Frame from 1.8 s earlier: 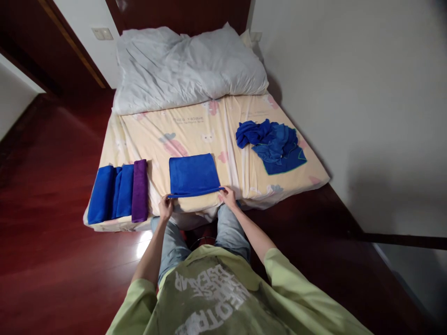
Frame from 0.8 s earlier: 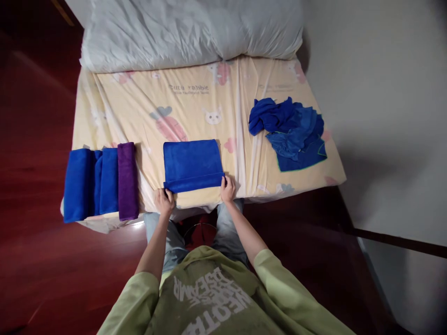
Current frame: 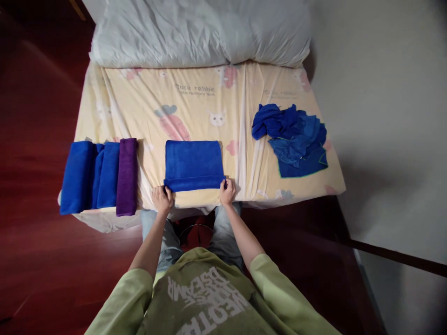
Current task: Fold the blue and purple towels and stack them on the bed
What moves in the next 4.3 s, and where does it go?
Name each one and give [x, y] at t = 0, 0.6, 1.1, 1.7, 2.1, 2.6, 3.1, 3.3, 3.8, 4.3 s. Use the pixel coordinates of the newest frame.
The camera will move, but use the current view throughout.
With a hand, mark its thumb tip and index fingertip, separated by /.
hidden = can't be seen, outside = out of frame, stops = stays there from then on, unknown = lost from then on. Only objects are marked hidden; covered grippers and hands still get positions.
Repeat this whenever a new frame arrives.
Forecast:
blue towel: [194, 165] [194, 165] [194, 165] [194, 166] [193, 168] [192, 168] [191, 172] [193, 186] [194, 186] [193, 181]
left hand: [167, 188]/[167, 189] [167, 188]/[167, 187] [166, 189]/[166, 188] [169, 191]/[172, 181] [168, 191]/[170, 179] [173, 192]/[182, 179] [168, 198]/[179, 185] [165, 212]/[178, 198] [163, 212]/[172, 198] [164, 199]/[164, 194]
right hand: [224, 180]/[223, 181] [224, 180]/[223, 181] [224, 181]/[223, 182] [225, 182]/[223, 180] [223, 183]/[218, 177] [219, 191]/[213, 179] [219, 192]/[211, 183] [221, 205]/[212, 196] [224, 204]/[217, 193] [222, 193]/[221, 190]

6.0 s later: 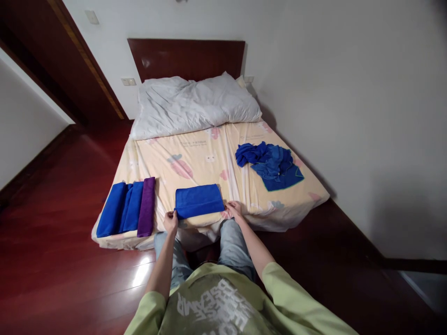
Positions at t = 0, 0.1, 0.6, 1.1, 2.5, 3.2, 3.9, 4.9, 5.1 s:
blue towel: [199, 201] [199, 201] [199, 201] [198, 201] [199, 204] [199, 208] stops
left hand: [175, 210]/[174, 212] [173, 212]/[169, 212] [181, 222]/[182, 211] [178, 219]/[184, 208] [177, 216]/[177, 213] [177, 214]/[176, 213] [177, 215]/[176, 215] [177, 225]/[185, 213] [178, 224]/[184, 212]
right hand: [225, 202]/[226, 203] [228, 203]/[229, 204] [227, 211]/[224, 203] [222, 211]/[213, 203] [221, 207]/[220, 203] [219, 205]/[219, 201] [219, 205]/[220, 201] [223, 214]/[214, 208] [223, 213]/[215, 206]

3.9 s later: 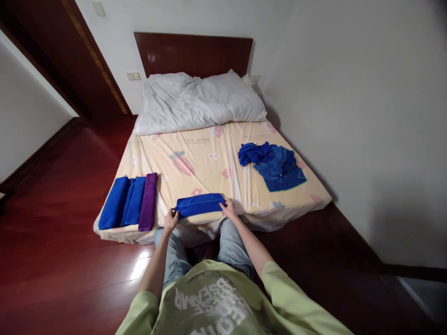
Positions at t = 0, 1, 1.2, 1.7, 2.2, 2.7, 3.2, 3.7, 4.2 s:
blue towel: [200, 205] [201, 208] [200, 207] [199, 201] [199, 198] [201, 198] [198, 200] [146, 206] [133, 205]
left hand: [178, 211]/[177, 211] [178, 221]/[186, 209] [179, 220]/[185, 208] [179, 204]/[177, 200] [180, 197]/[177, 195] [182, 207]/[184, 201] [177, 212]/[181, 211] [136, 234]/[141, 227] [129, 232]/[129, 222]
right hand: [220, 203]/[221, 199] [224, 212]/[215, 206] [224, 210]/[216, 203] [220, 200]/[219, 195] [218, 195]/[220, 191] [219, 203]/[215, 197] [218, 196]/[214, 195] [158, 183]/[155, 185] [144, 187]/[135, 186]

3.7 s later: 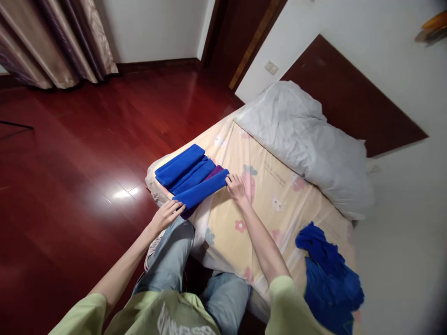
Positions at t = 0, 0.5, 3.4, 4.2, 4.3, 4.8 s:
blue towel: [202, 191] [193, 178] stops
blue towel with white tag: [323, 250] [323, 250] [259, 276] [214, 305] [207, 311] [207, 307]
left hand: [179, 212]/[185, 208] [174, 200]/[181, 191] [217, 276]/[217, 272] outside outside [200, 314]/[204, 310]
right hand: [228, 182]/[223, 181] [213, 172]/[207, 164] [258, 326]/[252, 315] outside outside outside

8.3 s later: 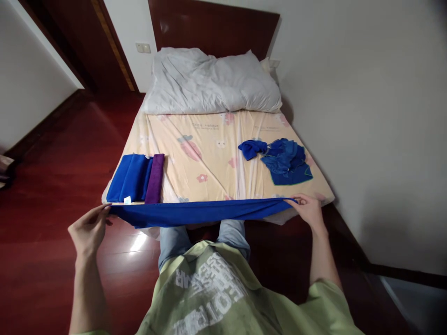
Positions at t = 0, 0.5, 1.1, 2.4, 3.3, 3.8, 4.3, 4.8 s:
blue towel with white tag: [200, 211] [205, 192] [213, 197] [215, 182] [216, 184] [209, 185] [210, 181] [210, 181]
crumpled blue towel: [252, 149] [252, 149] [252, 149] [252, 149] [252, 149] [252, 149] [252, 142] [270, 129]
left hand: [112, 209]/[108, 203] [112, 186]/[108, 182] [143, 173]/[140, 172] [164, 194]/[165, 193] [169, 206]/[171, 206] [214, 184]/[215, 178] [213, 189]/[215, 176] [213, 189]/[216, 176]
right hand: [286, 199]/[290, 200] [307, 188]/[303, 186] [305, 176]/[302, 177] [274, 194]/[272, 193] [271, 201]/[269, 196] [270, 189]/[271, 183] [240, 146]/[250, 137] [265, 135]/[267, 128]

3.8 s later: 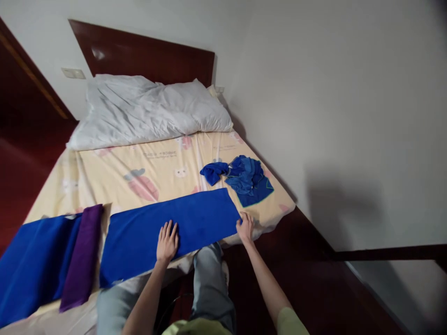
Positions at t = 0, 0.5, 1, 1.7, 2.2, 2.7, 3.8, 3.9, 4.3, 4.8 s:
blue towel with white tag: [173, 231] [174, 225] [174, 225] [174, 225] [174, 225] [174, 225] [180, 226] stops
crumpled blue towel: [214, 172] [213, 168] [227, 154] [247, 169] stops
left hand: [177, 233]/[177, 223] [177, 237]/[177, 221] [178, 237]/[177, 220] [176, 238]/[178, 224] [178, 234]/[179, 222] [173, 321]/[184, 315] [183, 199]/[182, 199] [182, 198]/[182, 198] [182, 196]/[182, 195] [181, 193]/[182, 192]
right hand: [241, 220]/[239, 212] [202, 175]/[210, 164] [224, 160]/[224, 153] [233, 187]/[239, 181] [199, 284]/[198, 281] [191, 264]/[190, 259] [189, 252]/[188, 253] [189, 253]/[189, 253] [190, 252]/[189, 255] [192, 254]/[191, 259]

